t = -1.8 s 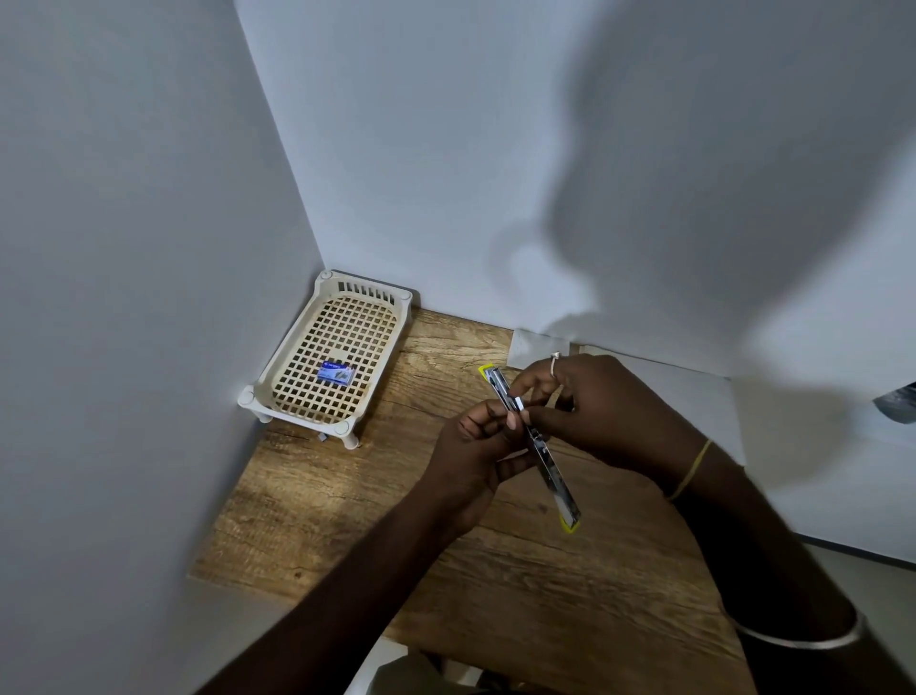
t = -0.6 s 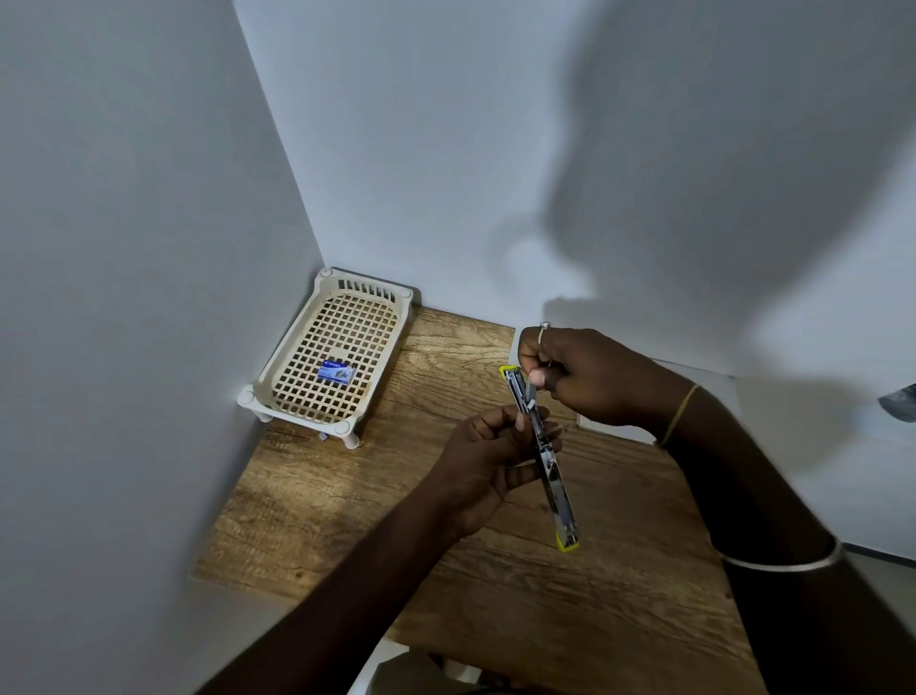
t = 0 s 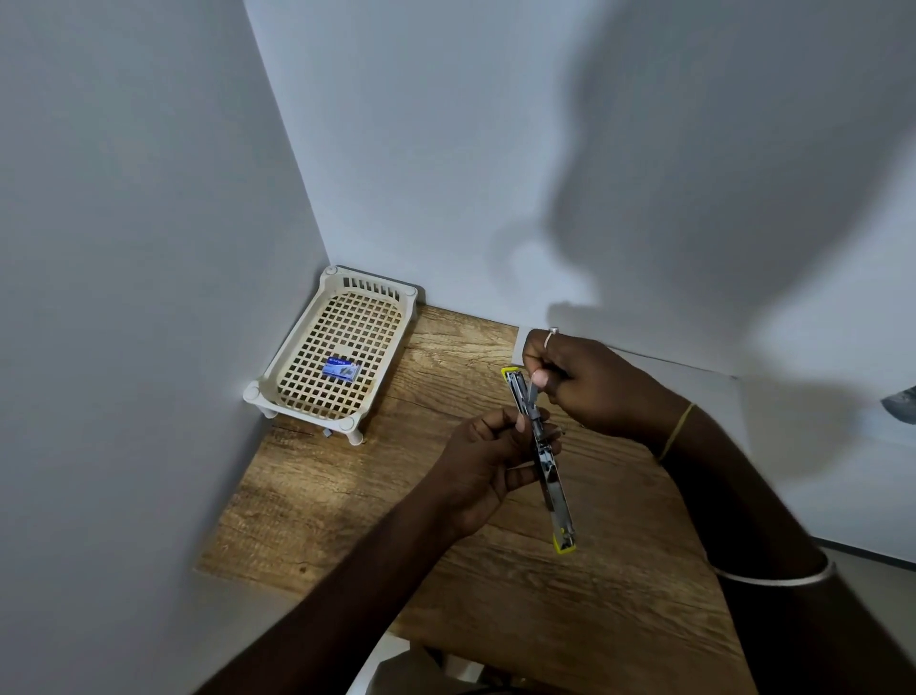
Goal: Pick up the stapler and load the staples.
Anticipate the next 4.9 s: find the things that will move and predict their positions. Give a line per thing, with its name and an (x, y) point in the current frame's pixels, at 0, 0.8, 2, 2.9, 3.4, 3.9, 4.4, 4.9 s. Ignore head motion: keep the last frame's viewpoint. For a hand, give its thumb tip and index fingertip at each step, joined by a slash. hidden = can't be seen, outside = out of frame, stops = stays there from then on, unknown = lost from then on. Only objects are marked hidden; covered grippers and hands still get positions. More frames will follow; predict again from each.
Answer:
metal stapler with yellow tips: (544, 457) (540, 455) (542, 459) (543, 472) (542, 480) stops
left hand: (527, 418)/(546, 417) (527, 419)/(545, 419) (531, 420)/(549, 419) (535, 435)/(548, 439) (537, 446)/(547, 447) (542, 441)/(555, 441) (546, 452)/(557, 453) (541, 450)/(552, 451)
right hand: (546, 378)/(544, 382) (562, 366)/(550, 392) (532, 420)/(533, 405) (534, 426)/(532, 419) (532, 441)/(537, 437) (545, 428)/(541, 422) (544, 442)/(545, 433) (537, 438)/(541, 432)

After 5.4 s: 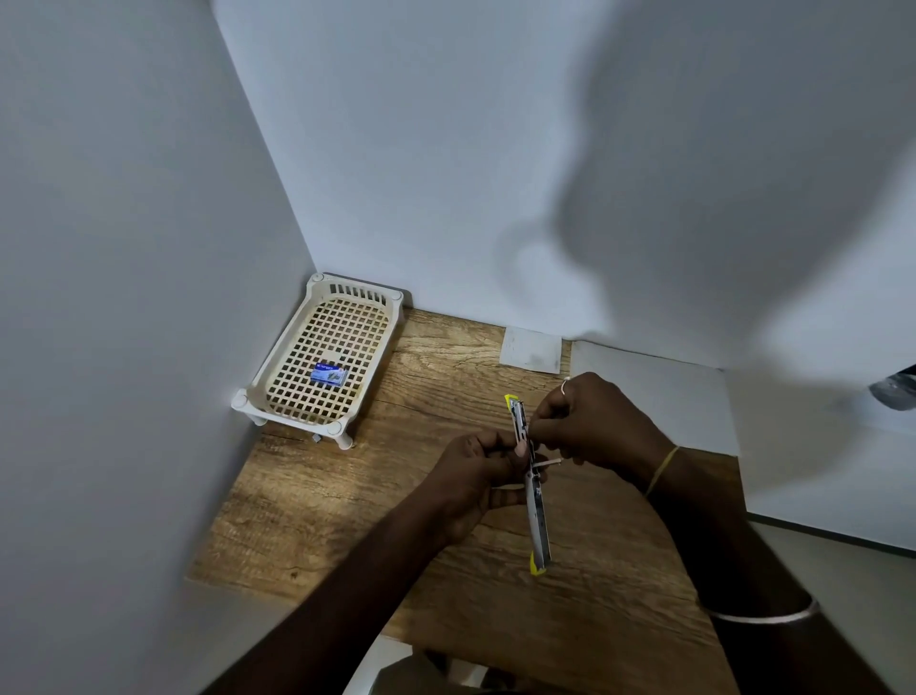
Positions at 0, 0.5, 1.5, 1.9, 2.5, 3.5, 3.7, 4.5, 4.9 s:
metal stapler with yellow tips: (531, 480) (530, 479) (517, 482) (521, 482) (518, 476) (518, 467) stops
small strip of staples: hidden (534, 419) hidden hidden (607, 550) stops
left hand: (530, 453)/(540, 450) (526, 444)/(539, 443) (510, 445)/(526, 446) (515, 445)/(530, 446) (511, 439)/(528, 441) (510, 428)/(528, 428) stops
right hand: (530, 434)/(535, 442) (537, 416)/(537, 426) (594, 527)/(608, 535) (608, 541)/(624, 549) (585, 466)/(599, 475) (540, 397)/(519, 396) (533, 394)/(511, 387) (520, 399)/(514, 382) (517, 399)/(508, 387)

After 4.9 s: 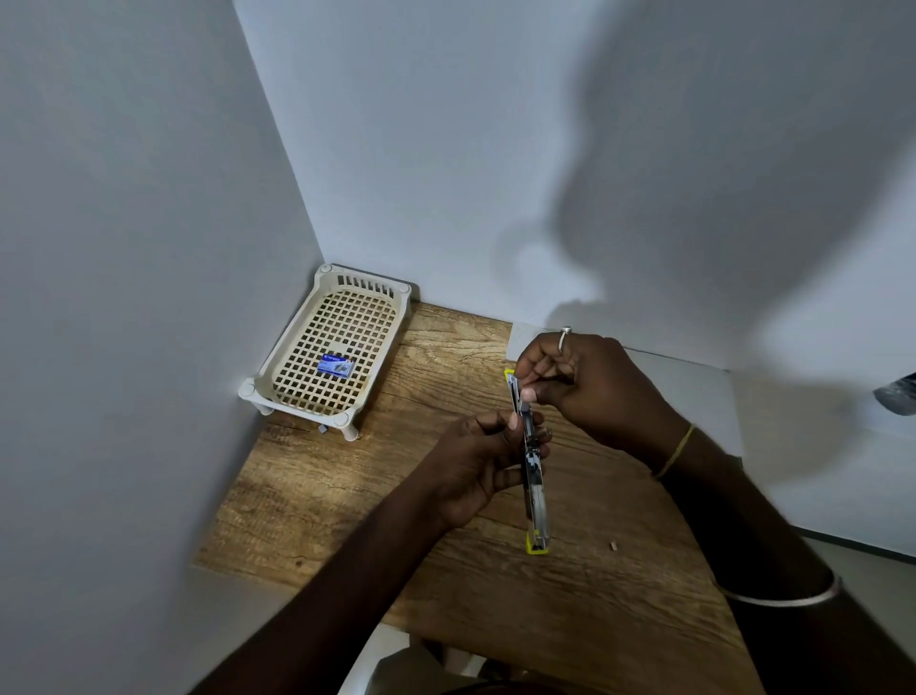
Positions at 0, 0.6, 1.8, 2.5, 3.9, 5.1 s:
metal stapler with yellow tips: (531, 459) (531, 460) (528, 460) (530, 461) (542, 448) (545, 391)
left hand: (523, 421)/(541, 422) (525, 425)/(544, 423) (518, 419)/(537, 422) (522, 420)/(542, 427) (535, 414)/(550, 410) (543, 410)/(564, 405)
right hand: (528, 393)/(520, 381) (527, 397)/(521, 386) (545, 408)/(518, 378) (534, 421)/(520, 394) (535, 398)/(525, 385) (554, 392)/(550, 348)

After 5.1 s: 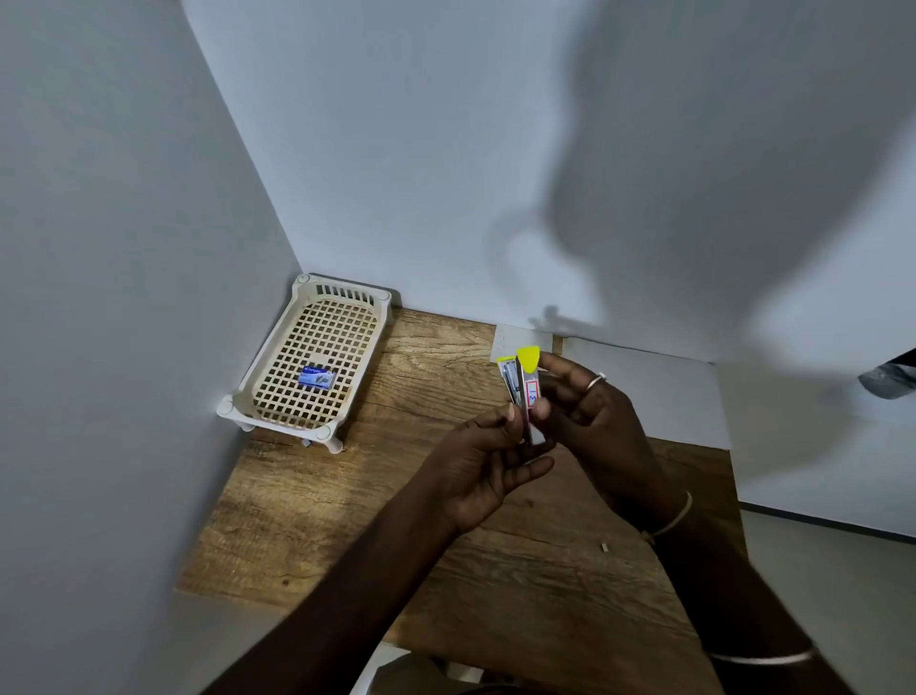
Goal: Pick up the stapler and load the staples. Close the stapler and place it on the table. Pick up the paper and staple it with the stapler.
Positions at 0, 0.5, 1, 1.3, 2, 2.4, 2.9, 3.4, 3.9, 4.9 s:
metal stapler with yellow tips: (525, 397) (534, 412) (548, 412) (534, 469) (532, 499) (533, 503) (529, 512) (548, 514) stops
small white paper: (521, 341) (521, 341) (521, 341) (521, 341) (521, 341) (521, 341) (521, 341) (521, 341) (525, 367) (515, 443)
left hand: (522, 418)/(543, 412) (534, 432)/(556, 430) (528, 437)/(535, 444) (509, 462)/(507, 442) (506, 514)/(508, 491) (497, 520)/(501, 494) (484, 498)/(488, 475) (487, 400)/(494, 360) (492, 419)/(502, 382) (476, 465)/(469, 443)
right hand: (532, 400)/(528, 354) (544, 386)/(517, 391) (551, 400)/(537, 387) (528, 485)/(528, 446) (535, 512)/(524, 483) (538, 515)/(524, 481) (527, 502)/(542, 460) (514, 400)/(534, 358) (515, 425)/(530, 391) (541, 461)/(547, 465)

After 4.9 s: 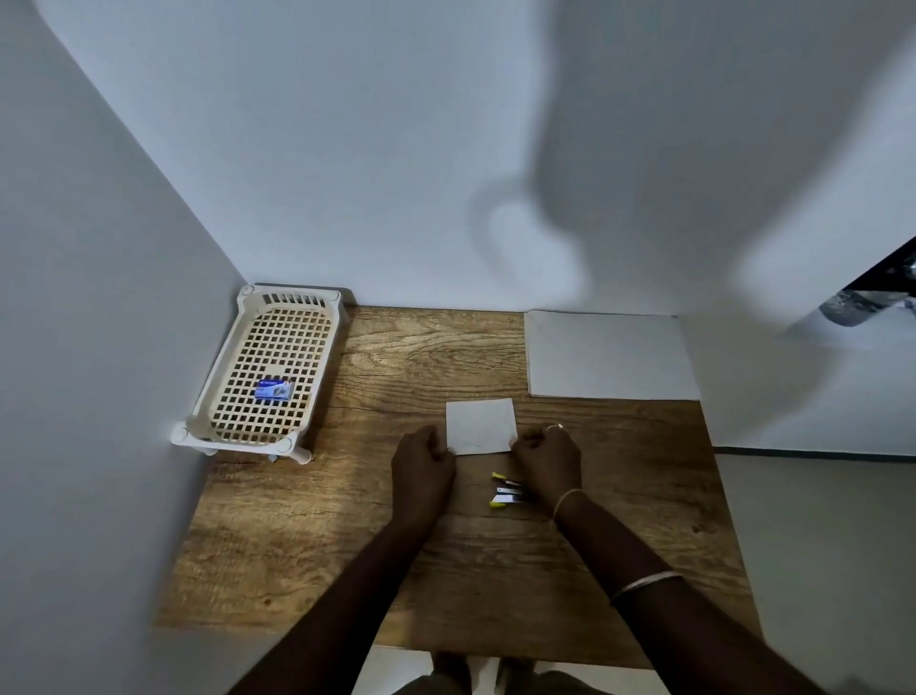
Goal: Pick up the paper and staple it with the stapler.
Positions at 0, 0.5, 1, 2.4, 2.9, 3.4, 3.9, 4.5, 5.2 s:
metal stapler with yellow tips: (510, 493) (510, 493) (510, 493) (509, 491) (495, 399) (469, 348) (470, 336) (486, 366) (483, 446)
small white paper: (481, 426) (485, 418) (482, 359) (452, 276) (450, 267) (448, 249) (459, 265) (468, 312) (462, 388)
left hand: (445, 454)/(437, 433) (465, 440)/(459, 429) (474, 385)/(475, 384) (439, 312)/(443, 309) (441, 307)/(442, 310) (441, 295)/(439, 295) (451, 308)/(453, 308) (465, 348)/(463, 346) (484, 401)/(482, 402)
right hand: (512, 440)/(518, 442) (508, 442)/(511, 447) (508, 390)/(506, 394) (513, 500)/(506, 476) (498, 393)/(489, 385) (476, 335)/(461, 326) (476, 322)/(458, 327) (486, 351)/(475, 362) (477, 422)/(479, 422)

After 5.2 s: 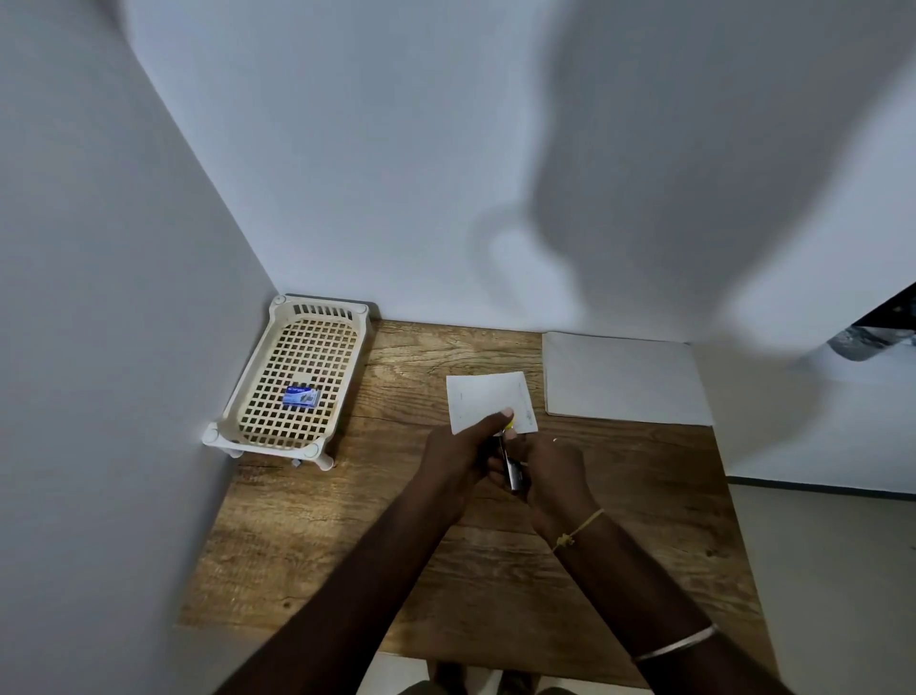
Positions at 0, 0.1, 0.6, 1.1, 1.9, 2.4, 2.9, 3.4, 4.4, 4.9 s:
metal stapler with yellow tips: (511, 459) (512, 458) (511, 460) (511, 466) (503, 445) (507, 450) (498, 445) (510, 458) (515, 507) (515, 514)
left hand: (511, 416)/(507, 416) (511, 417)/(503, 417) (509, 418)/(500, 418) (511, 429)/(502, 430) (495, 428)/(489, 428) (498, 435)/(495, 433) (485, 429)/(481, 431) (487, 426)/(485, 429) (476, 421)/(474, 424) (477, 423)/(474, 424)
right hand: (501, 436)/(503, 436) (499, 436)/(501, 435) (498, 439)/(502, 437) (500, 447)/(506, 445) (489, 447)/(504, 454) (488, 452)/(507, 466) (485, 451)/(501, 457) (493, 450)/(512, 464) (531, 535)/(525, 516) (529, 521)/(518, 503)

